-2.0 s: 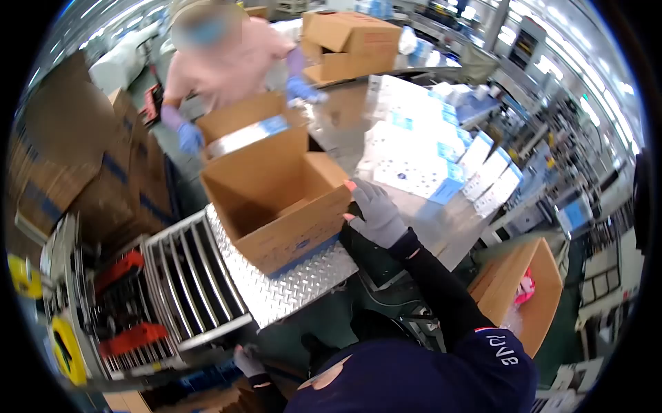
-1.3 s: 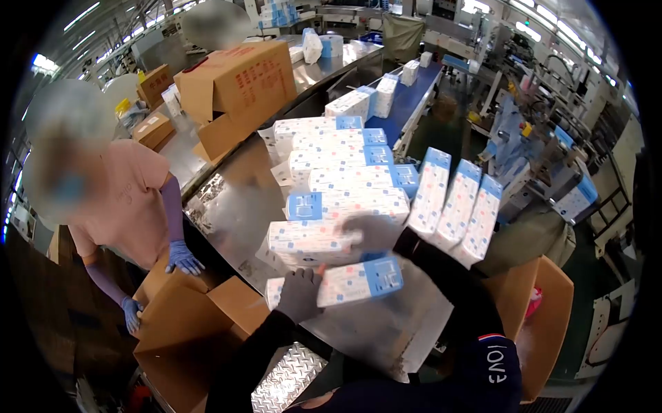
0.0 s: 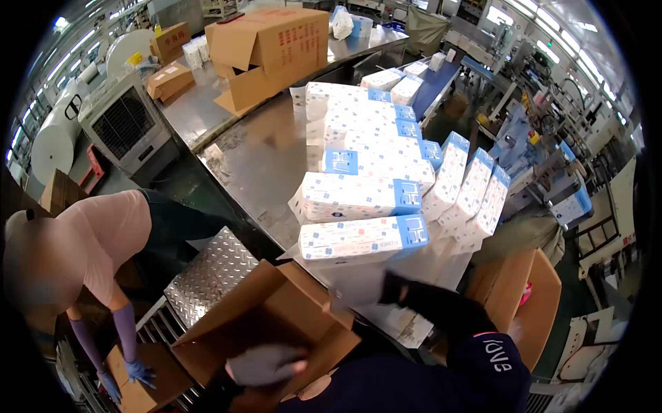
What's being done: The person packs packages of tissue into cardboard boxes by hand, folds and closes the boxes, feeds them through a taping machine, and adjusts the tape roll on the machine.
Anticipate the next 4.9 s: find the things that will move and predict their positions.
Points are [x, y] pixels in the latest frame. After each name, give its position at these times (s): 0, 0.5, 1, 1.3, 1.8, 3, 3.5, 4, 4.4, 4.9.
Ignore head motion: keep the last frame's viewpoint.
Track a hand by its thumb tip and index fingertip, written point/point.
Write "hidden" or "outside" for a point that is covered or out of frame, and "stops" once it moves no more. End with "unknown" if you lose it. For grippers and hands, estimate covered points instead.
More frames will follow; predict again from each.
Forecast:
brown cardboard box with blue stripe: [267, 336] [316, 271] stops
white and blue tissue pack: [362, 237] [359, 256] [273, 366] [302, 354] [308, 340] stops
white and blue tissue pack: [359, 196] [355, 203] [254, 238] [278, 333] [287, 324] stops
white and blue tissue pack: [378, 165] [378, 165] [378, 165] [378, 165] [369, 181] [388, 253] [398, 260] stops
white and blue tissue pack: [385, 146] [385, 146] [385, 146] [385, 146] [374, 163] [376, 229] stops
white and blue tissue pack: hidden hidden hidden hidden hidden [409, 135] [323, 138] [311, 145] [287, 148] [286, 142]
white and blue tissue pack: hidden hidden hidden hidden hidden [405, 93] [388, 107] [375, 121] [358, 129] [368, 139]
left hand: [298, 370]/[292, 350] [362, 255]/[367, 236] [277, 378]/[261, 365] [299, 362]/[288, 353] [369, 206]/[370, 169] [397, 259]/[403, 228] [350, 157]/[344, 127] [305, 156]/[318, 130] [274, 154]/[296, 129] [277, 152]/[270, 134]
right hand: [331, 309]/[345, 299] [366, 213]/[357, 181] [291, 256]/[276, 240] [263, 342]/[259, 338] [395, 142]/[426, 142] [405, 143]/[405, 125] [400, 129]/[409, 107] [390, 132]/[371, 113] [340, 126]/[339, 122] [371, 151]/[371, 132]

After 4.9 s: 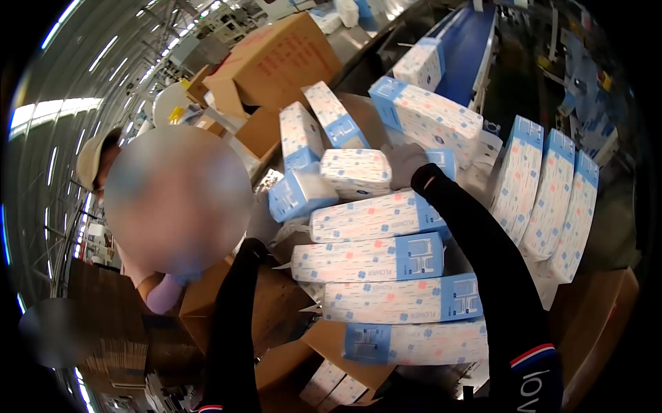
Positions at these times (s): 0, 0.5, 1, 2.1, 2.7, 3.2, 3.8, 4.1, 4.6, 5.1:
white and blue tissue pack: [367, 259] [367, 259] [367, 259] [378, 260] [357, 267] [362, 262] [361, 259] [249, 270] [263, 411] [296, 401]
white and blue tissue pack: [378, 217] [378, 217] [378, 217] [376, 207] [492, 198] [564, 219] stops
white and blue tissue pack: [293, 198] outside outside hidden hidden hidden hidden hidden hidden hidden
white and blue tissue pack: [385, 170] [308, 242] [276, 391] hidden hidden hidden hidden hidden hidden hidden
white and blue tissue pack: [426, 119] [426, 119] [426, 119] [426, 119] [426, 119] [426, 119] [415, 157] [431, 103] [420, 274] [284, 328]
left hand: [285, 212]/[270, 197] outside/[229, 408] outside/[323, 405] [363, 279]/[354, 257] [366, 268]/[349, 254] [366, 290]/[355, 240] [363, 276]/[353, 245] [232, 303]/[195, 283] outside/[237, 410] [299, 409]/[283, 401]
right hand: [395, 184]/[391, 155] [321, 306]/[333, 200] [276, 386]/[278, 382] [341, 212]/[347, 191] [453, 243]/[451, 223] [520, 144]/[465, 107] [415, 178]/[396, 142] [384, 157]/[384, 82] [382, 356]/[350, 312] outside/[227, 412]

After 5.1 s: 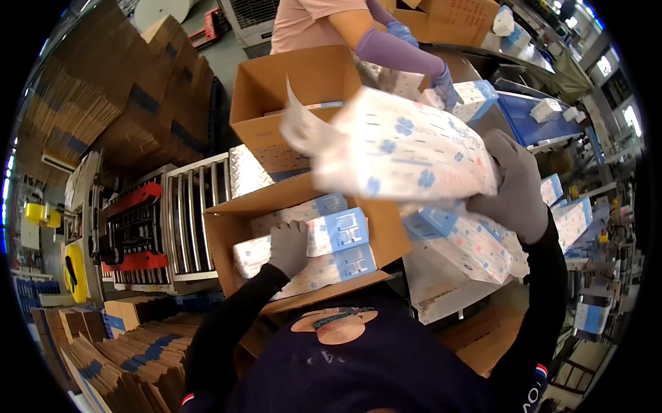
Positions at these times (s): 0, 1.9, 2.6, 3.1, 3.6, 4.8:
brown cardboard box with blue stripe: [305, 243] [305, 243] [305, 243] [293, 239] [197, 233] [137, 215]
white and blue tissue pack: [403, 147] [294, 211] [294, 211] [294, 211] [294, 211] hidden
left hand: [308, 249]/[298, 231] [281, 257]/[277, 263] [306, 284]/[286, 265] [224, 255]/[219, 250] [169, 233]/[170, 235] [125, 207]/[112, 205]
right hand: [468, 196]/[476, 155] [514, 375]/[520, 375] [252, 256]/[248, 245] [315, 223]/[313, 209] [207, 253]/[215, 234] [150, 196]/[157, 185]

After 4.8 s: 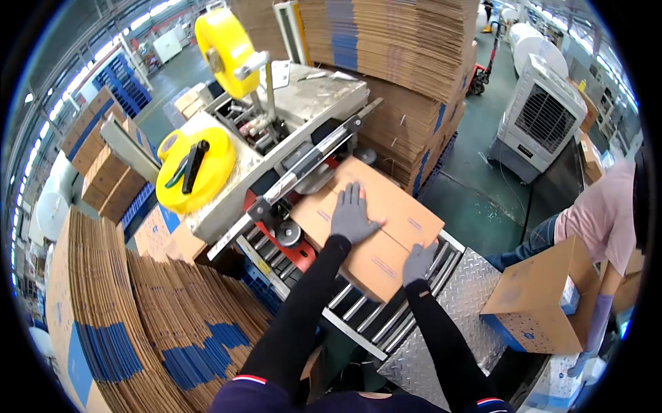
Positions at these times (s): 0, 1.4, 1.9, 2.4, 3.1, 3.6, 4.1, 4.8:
brown cardboard box with blue stripe: hidden outside outside outside hidden hidden [509, 412] outside
left hand: [383, 218]/[361, 188] outside outside outside outside unknown
right hand: [420, 243]/[433, 239] outside outside outside unknown

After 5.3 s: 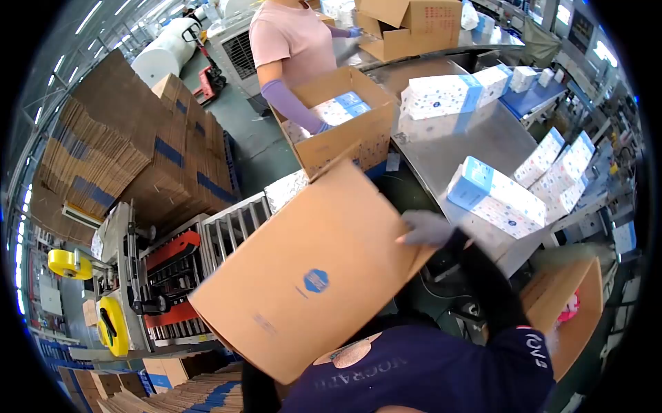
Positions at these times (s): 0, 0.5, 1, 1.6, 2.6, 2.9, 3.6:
brown cardboard box with blue stripe: [310, 271] [358, 215] [356, 227] [378, 216] stops
white and blue tissue pack: [496, 196] [496, 196] [496, 196] [494, 182] [373, 187] [386, 258] [432, 189]
white and blue tissue pack: [443, 96] [443, 96] [443, 96] [443, 96] [431, 59] [361, 225] [416, 172]
white and blue tissue pack: [491, 83] [491, 83] [491, 83] [491, 83] [491, 83] [491, 83] [456, 95]
left hand: [258, 289]/[275, 284] [284, 252]/[298, 241] [275, 269]/[274, 263] [369, 142]/[358, 104] [399, 185]/[381, 164] [387, 254]/[376, 242] [437, 116]/[424, 83]
right hand: [397, 244]/[393, 233] [327, 285]/[326, 264] [418, 189]/[422, 178] [496, 160]/[501, 141] [482, 102]/[476, 81] [372, 222]/[369, 215] [437, 107]/[432, 93]

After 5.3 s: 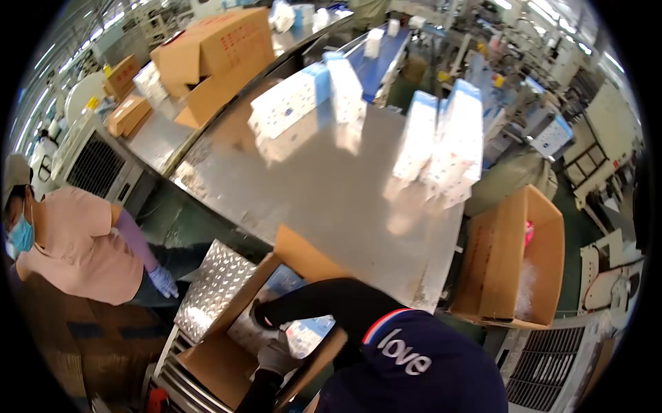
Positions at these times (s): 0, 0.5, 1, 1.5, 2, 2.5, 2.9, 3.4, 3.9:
brown cardboard box with blue stripe: [269, 325] [269, 325] [269, 325] [269, 325] [269, 325] [269, 325] [283, 263] stops
white and blue tissue pack: [265, 308] [279, 320] [279, 320] [279, 320] [279, 320] [279, 320] hidden hidden hidden
white and blue tissue pack: [344, 88] [344, 88] [344, 88] [344, 88] [344, 88] [344, 88] [329, 120] [309, 165] [293, 174]
white and blue tissue pack: [373, 42] [373, 42] [373, 42] [373, 42] [373, 42] [373, 42] [373, 42] [330, 83] [295, 116]
small white packet: hidden hidden hidden [455, 256] [407, 222] hidden hidden hidden hidden
left hand: [307, 359]/[285, 335] [305, 362]/[274, 333] [306, 359]/[282, 341] [373, 299]/[361, 272] [233, 321]/[232, 322] [257, 333]/[251, 342] [296, 156]/[279, 136] [320, 186]/[299, 151] [302, 199]/[297, 149]
right hand: [258, 328]/[256, 324] [526, 247]/[526, 245] [528, 249]/[529, 248] [460, 245]/[456, 239] [407, 210]/[404, 209] [390, 192]/[391, 188] [331, 139]/[339, 121] [332, 94]/[320, 90] [314, 130]/[303, 108]

